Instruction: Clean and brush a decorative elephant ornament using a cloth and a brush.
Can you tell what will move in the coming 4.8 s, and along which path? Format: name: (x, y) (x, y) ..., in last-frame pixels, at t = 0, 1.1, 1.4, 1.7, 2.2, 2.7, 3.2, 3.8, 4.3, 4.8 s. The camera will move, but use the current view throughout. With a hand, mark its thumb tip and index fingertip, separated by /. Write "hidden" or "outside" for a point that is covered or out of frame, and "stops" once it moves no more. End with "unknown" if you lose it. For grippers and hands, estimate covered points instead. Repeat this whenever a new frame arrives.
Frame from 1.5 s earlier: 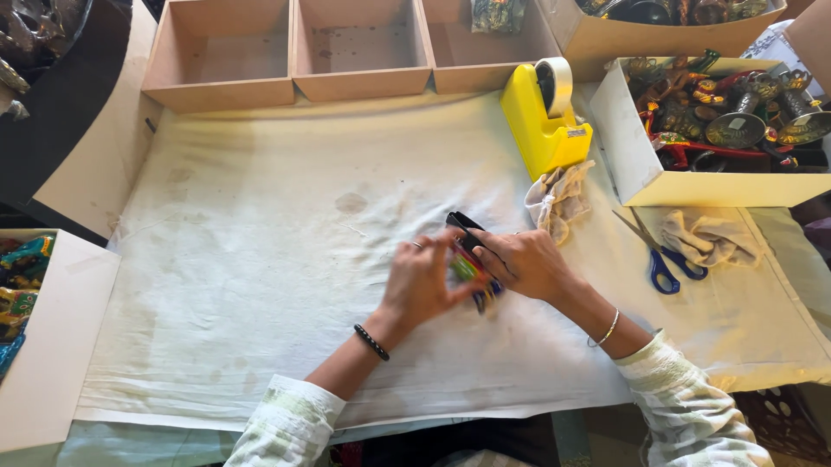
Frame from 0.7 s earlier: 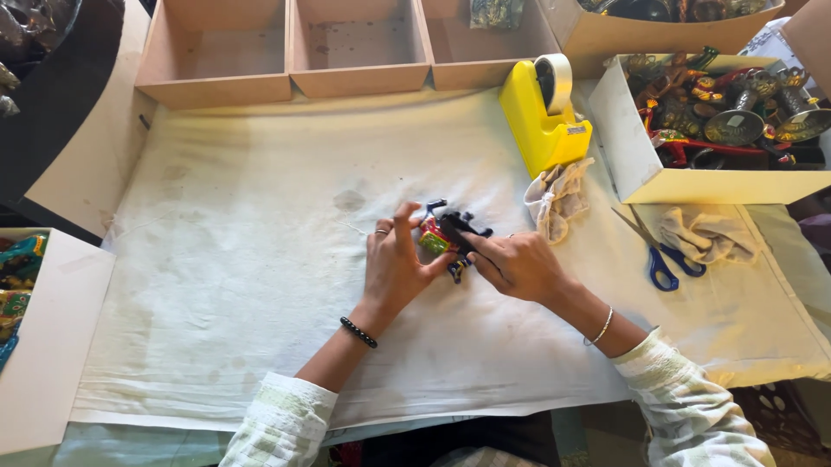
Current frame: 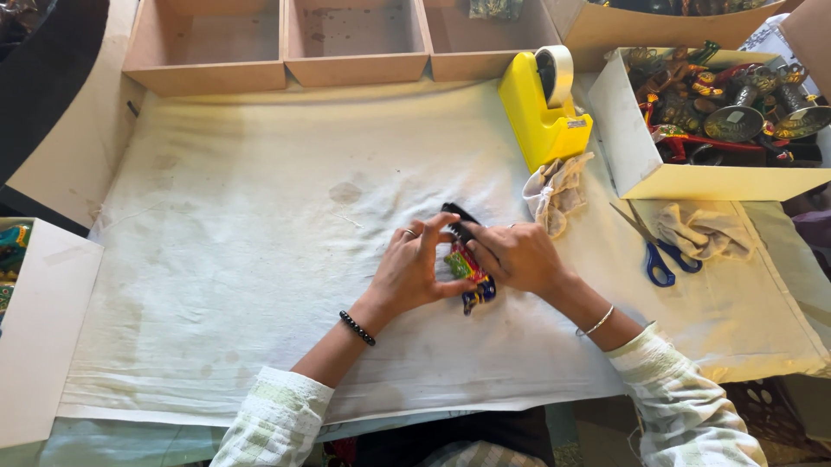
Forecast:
dark blue painted camel figurine: (469, 266) (463, 250) (456, 241) (457, 243) (463, 259) (461, 246) (460, 246) (446, 239) (452, 242) (453, 242)
black cleaning brush: (462, 224) (466, 220) (455, 236) (469, 231) (480, 215) (478, 216) (476, 217) (465, 227) (468, 229) (457, 226)
left hand: (472, 285)/(450, 213) (470, 270)/(434, 202) (466, 261)/(425, 197) (464, 263)/(431, 199) (445, 287)/(448, 221) (456, 269)/(436, 253) (467, 269)/(439, 266) (461, 262)/(438, 267) (460, 270)/(439, 269) (461, 271)/(442, 270)
right hand: (472, 247)/(463, 225) (476, 246)/(464, 221) (473, 258)/(460, 231) (480, 249)/(467, 225) (492, 228)/(484, 210) (489, 227)/(484, 211) (486, 228)/(481, 218) (476, 251)/(473, 235) (479, 244)/(476, 228) (474, 250)/(471, 233)

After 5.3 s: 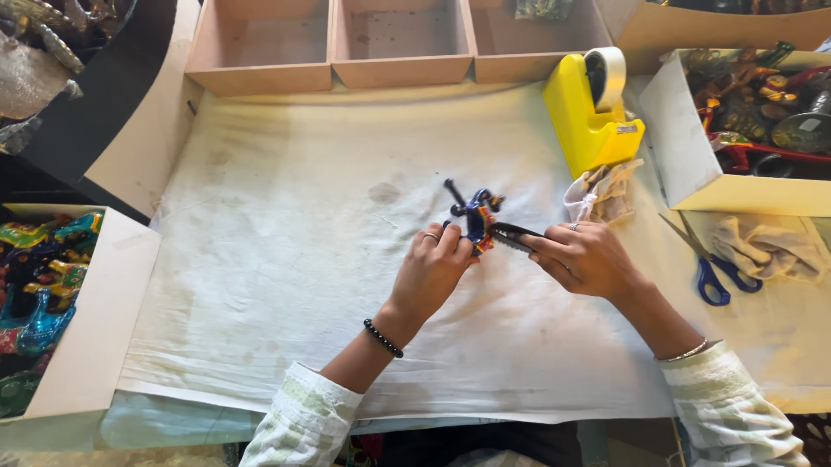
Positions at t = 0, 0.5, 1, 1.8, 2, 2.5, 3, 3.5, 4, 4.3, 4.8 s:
dark blue painted camel figurine: (476, 224) (469, 239) (473, 254) (466, 255) (469, 255) (469, 250) (475, 250) (490, 249) (474, 235) (478, 236) (480, 252)
black cleaning brush: (514, 236) (510, 230) (494, 255) (489, 257) (507, 242) (499, 241) (504, 239) (528, 215) (500, 229) (508, 223) (492, 237)
left hand: (476, 263)/(459, 250) (472, 276)/(443, 217) (488, 287)/(464, 240) (477, 279)/(462, 243) (481, 281)/(460, 240) (476, 281)/(452, 238) (469, 278)/(451, 226) (486, 272)/(469, 224) (434, 218)/(469, 257) (439, 219)/(469, 262) (449, 234)/(459, 277)
right hand: (533, 259)/(525, 243) (529, 254)/(523, 233) (517, 272)/(505, 258) (512, 269)/(491, 257) (526, 262)/(502, 250) (514, 268)/(491, 254) (513, 259)/(499, 216) (532, 241)/(531, 209) (508, 257)/(509, 231) (509, 253)/(509, 232) (503, 258)/(500, 236)

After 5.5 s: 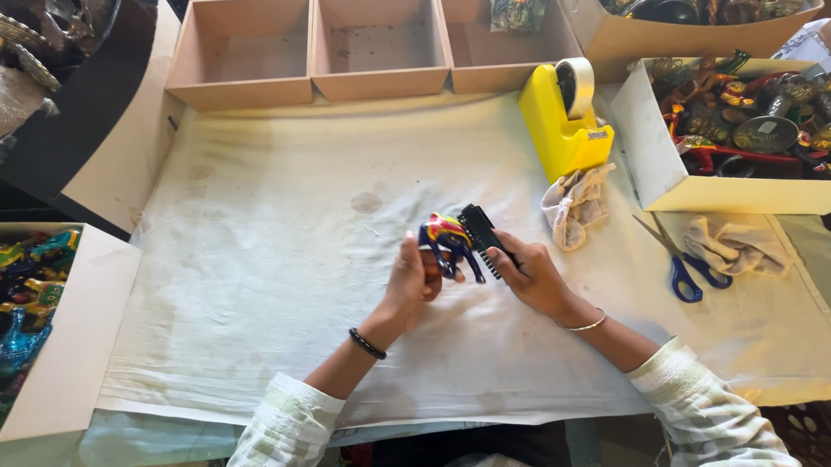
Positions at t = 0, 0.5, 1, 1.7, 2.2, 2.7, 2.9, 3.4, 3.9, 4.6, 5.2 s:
dark blue painted camel figurine: (447, 237) (463, 265) (438, 236) (453, 244) (454, 247) (461, 248) (464, 254) (457, 248) (461, 238) (475, 251) (477, 256)
black cleaning brush: (483, 237) (485, 234) (481, 228) (504, 224) (507, 225) (511, 218) (490, 239) (485, 245) (459, 265) (499, 219) (497, 229)
left hand: (406, 229)/(451, 259) (422, 242)/(455, 282) (398, 231)/(443, 260) (414, 232)/(468, 265) (414, 235)/(460, 267) (419, 257)/(429, 296) (424, 256)/(433, 293) (440, 266)/(469, 288) (436, 267)/(462, 287) (452, 262)/(486, 293) (456, 265)/(481, 296)
right hand: (492, 250)/(485, 233) (489, 260)/(484, 235) (486, 257)/(482, 231) (521, 233)/(505, 206) (520, 234)/(511, 205) (508, 243)/(510, 209) (495, 267)/(493, 237) (491, 267)/(492, 235) (483, 280)/(482, 250) (493, 253)/(498, 223) (501, 246)/(506, 217)

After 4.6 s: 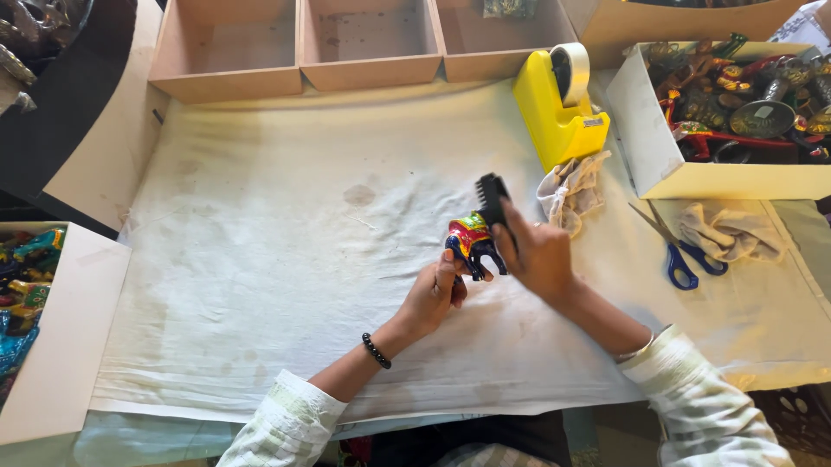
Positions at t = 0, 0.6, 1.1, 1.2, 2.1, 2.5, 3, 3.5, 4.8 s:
dark blue painted camel figurine: (471, 239) (473, 243) (459, 233) (470, 241) (444, 221) (465, 244) (460, 233) (459, 242) (459, 235)
black cleaning brush: (495, 205) (493, 216) (472, 237) (468, 237) (475, 236) (485, 228) (487, 235) stops
left hand: (448, 250)/(483, 281) (452, 254)/(478, 284) (446, 248)/(463, 283) (454, 251)/(466, 292) (446, 252)/(454, 272) (469, 273)/(446, 222) (466, 267)/(436, 215) (466, 276)/(442, 220) (470, 262)/(444, 206)
right hand: (489, 240)/(493, 209) (497, 233)/(502, 203) (483, 258)/(485, 227) (476, 263)/(477, 231) (484, 263)/(486, 228) (494, 255)/(497, 221) (489, 261)/(490, 219) (495, 258)/(495, 220) (496, 256)/(493, 228)

